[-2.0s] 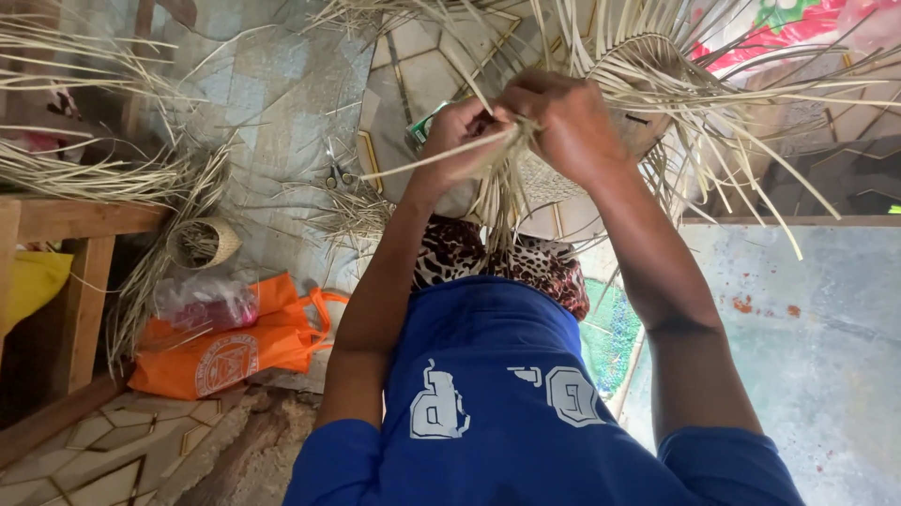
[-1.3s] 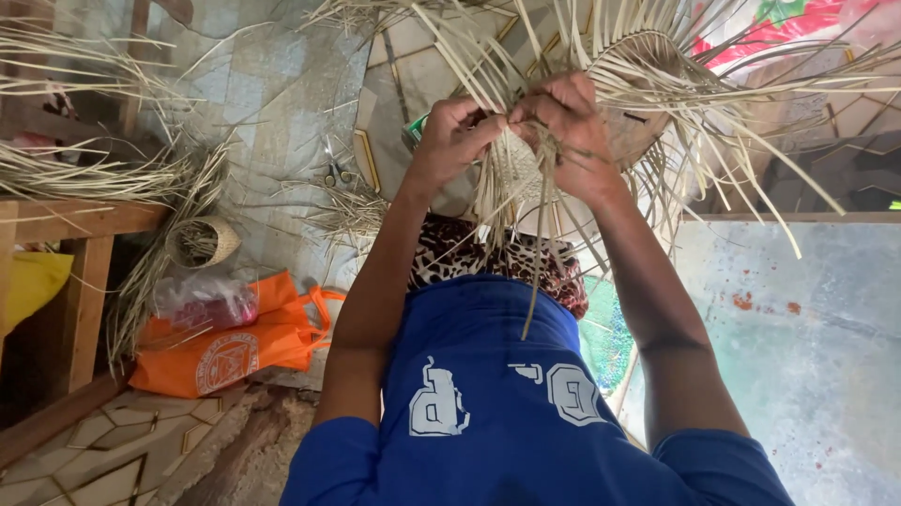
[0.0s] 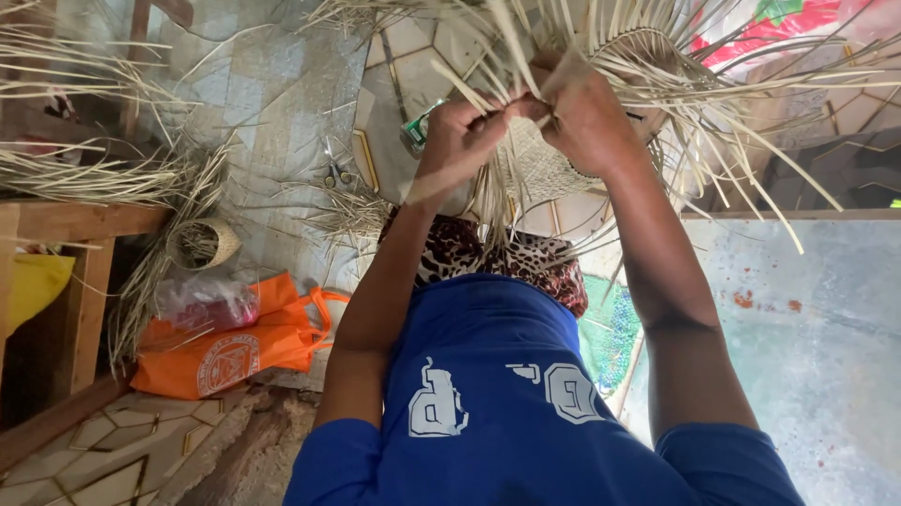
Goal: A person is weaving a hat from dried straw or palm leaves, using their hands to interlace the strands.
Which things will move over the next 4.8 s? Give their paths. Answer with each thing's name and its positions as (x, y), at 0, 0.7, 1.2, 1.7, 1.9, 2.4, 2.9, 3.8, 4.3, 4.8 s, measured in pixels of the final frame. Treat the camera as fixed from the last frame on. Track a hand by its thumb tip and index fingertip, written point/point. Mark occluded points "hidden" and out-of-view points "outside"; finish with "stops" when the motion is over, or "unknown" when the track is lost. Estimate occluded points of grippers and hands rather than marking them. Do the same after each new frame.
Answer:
left hand: (509, 118)/(514, 113) (522, 113)/(517, 114) (530, 108)/(497, 127) (523, 114)/(529, 102) (520, 121)/(523, 107) (529, 104)/(508, 122) (530, 103)/(502, 108) (545, 106)/(517, 101) (542, 100)/(542, 78) (545, 100)/(540, 98)
right hand: (511, 105)/(537, 120) (530, 105)/(528, 105) (524, 128)/(535, 107) (543, 95)/(537, 102) (525, 99)/(528, 93) (545, 107)/(538, 112) (553, 103)/(540, 100) (568, 89)/(553, 88) (557, 99)/(561, 82) (563, 104)/(563, 105)

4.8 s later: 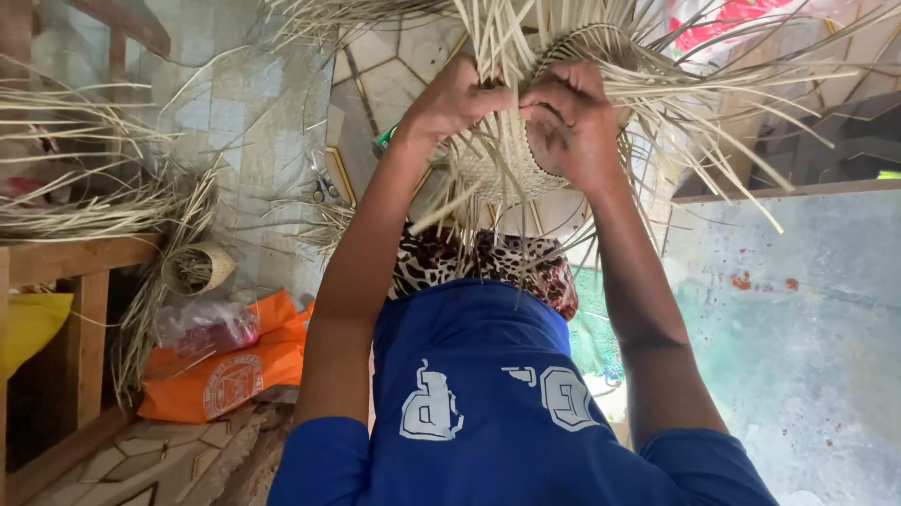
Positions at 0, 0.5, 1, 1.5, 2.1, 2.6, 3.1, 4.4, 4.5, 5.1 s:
left hand: (510, 103)/(505, 102) (503, 102)/(495, 113) (499, 87)/(508, 65) (520, 98)/(509, 102) (525, 98)/(494, 105) (503, 104)/(523, 66) (520, 102)/(512, 58) (468, 82)/(488, 86) (458, 61)/(459, 95) (458, 130)/(461, 129)
right hand: (526, 106)/(525, 107) (524, 79)/(524, 82) (523, 85)/(529, 90) (554, 105)/(559, 106) (559, 116)/(560, 113) (530, 36)/(524, 36) (519, 178)/(491, 201) (416, 153)/(404, 154) (411, 171)/(401, 165) (540, 110)/(523, 74)

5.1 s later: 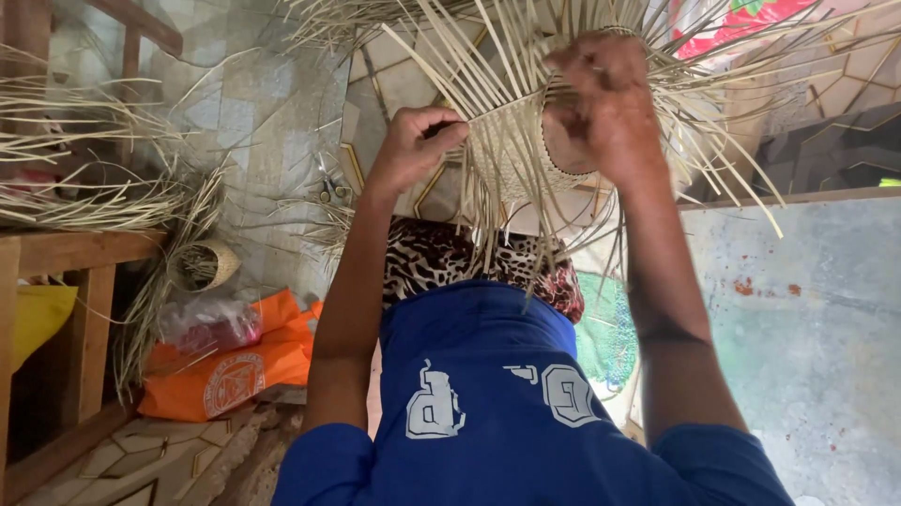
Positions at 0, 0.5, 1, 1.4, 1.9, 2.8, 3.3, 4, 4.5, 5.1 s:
left hand: (468, 134)/(470, 132) (464, 134)/(469, 131) (457, 135)/(456, 127) (467, 143)/(470, 121) (471, 133)/(473, 114) (477, 122)/(468, 136) (476, 120)/(480, 113) (491, 123)/(499, 98) (498, 112)/(503, 102) (508, 114)/(507, 103)
right hand: (550, 114)/(534, 79) (481, 116)/(491, 106) (484, 113)/(479, 115) (491, 109)/(474, 106) (484, 100)/(473, 99) (503, 123)/(485, 119) (486, 106)/(481, 105) (510, 93)/(505, 101) (516, 96)/(509, 98) (515, 92)/(520, 98)

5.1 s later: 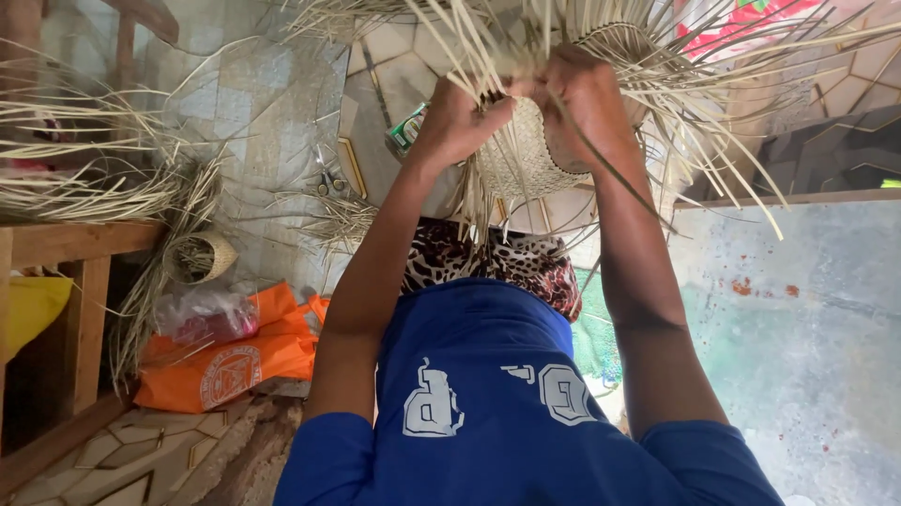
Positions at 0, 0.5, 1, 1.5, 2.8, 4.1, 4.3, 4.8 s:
left hand: (515, 105)/(515, 94) (516, 100)/(511, 93) (520, 101)/(531, 63) (534, 93)/(527, 93) (542, 88)/(521, 38) (547, 83)/(515, 98) (525, 96)/(504, 94) (465, 84)/(448, 104)
right hand: (523, 83)/(528, 89) (533, 86)/(529, 87) (531, 83)/(530, 79) (540, 85)/(538, 79) (594, 103)/(577, 81) (549, 74)/(546, 73) (521, 97)/(511, 97) (427, 168)/(407, 156)

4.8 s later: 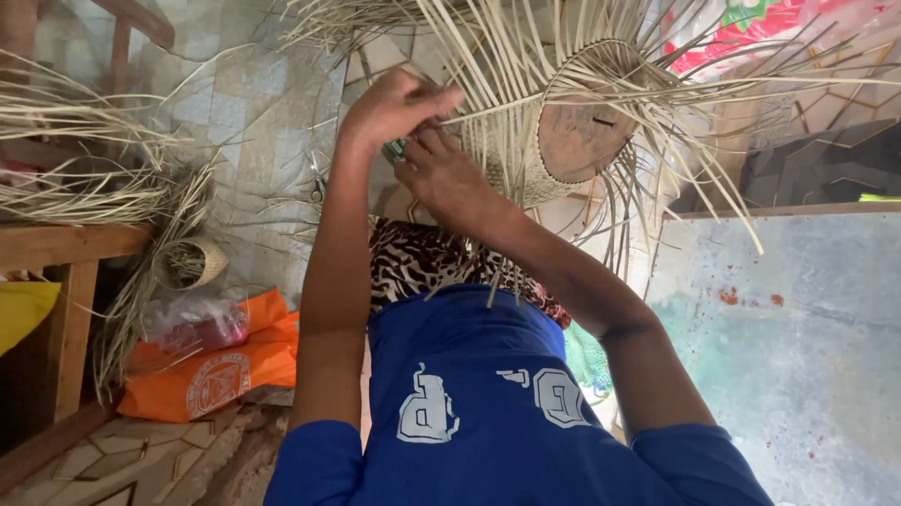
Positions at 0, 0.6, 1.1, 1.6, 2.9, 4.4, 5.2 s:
left hand: (458, 98)/(442, 117) (459, 136)/(462, 128) (463, 140)/(465, 132) (463, 138)/(464, 126) (466, 126)/(463, 135) (488, 115)/(488, 117) (495, 111)/(488, 121)
right hand: (421, 179)/(402, 167) (536, 134)/(515, 67) (485, 148)/(481, 105) (475, 119)/(469, 113) (462, 118)/(474, 127) (511, 105)/(495, 113) (496, 131)/(495, 124)

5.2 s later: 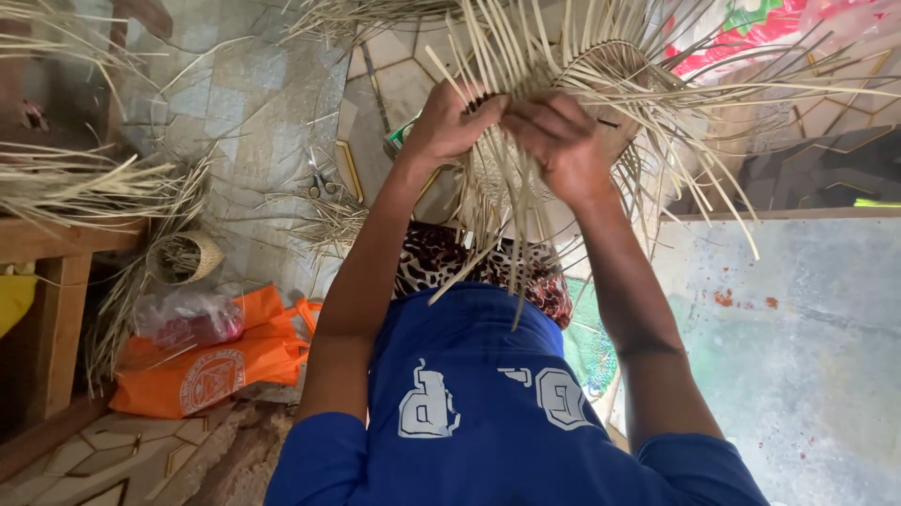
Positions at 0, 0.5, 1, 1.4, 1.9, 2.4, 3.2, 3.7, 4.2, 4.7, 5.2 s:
left hand: (504, 105)/(496, 114) (511, 97)/(508, 83) (516, 105)/(516, 89) (519, 110)/(516, 133) (509, 133)/(512, 133) (500, 152)/(502, 146) (497, 152)/(499, 157) (496, 145)/(498, 150) (501, 148)/(503, 140) (506, 134)/(503, 120) (508, 134)/(505, 137)
right hand: (504, 124)/(504, 118) (620, 286)/(587, 280) (607, 123)/(603, 119) (617, 118)/(606, 116) (595, 106)/(611, 103) (513, 147)/(505, 144) (505, 135)/(510, 125) (506, 144)/(502, 140) (506, 128)/(509, 130) (514, 115)/(512, 120) (520, 109)/(511, 113)

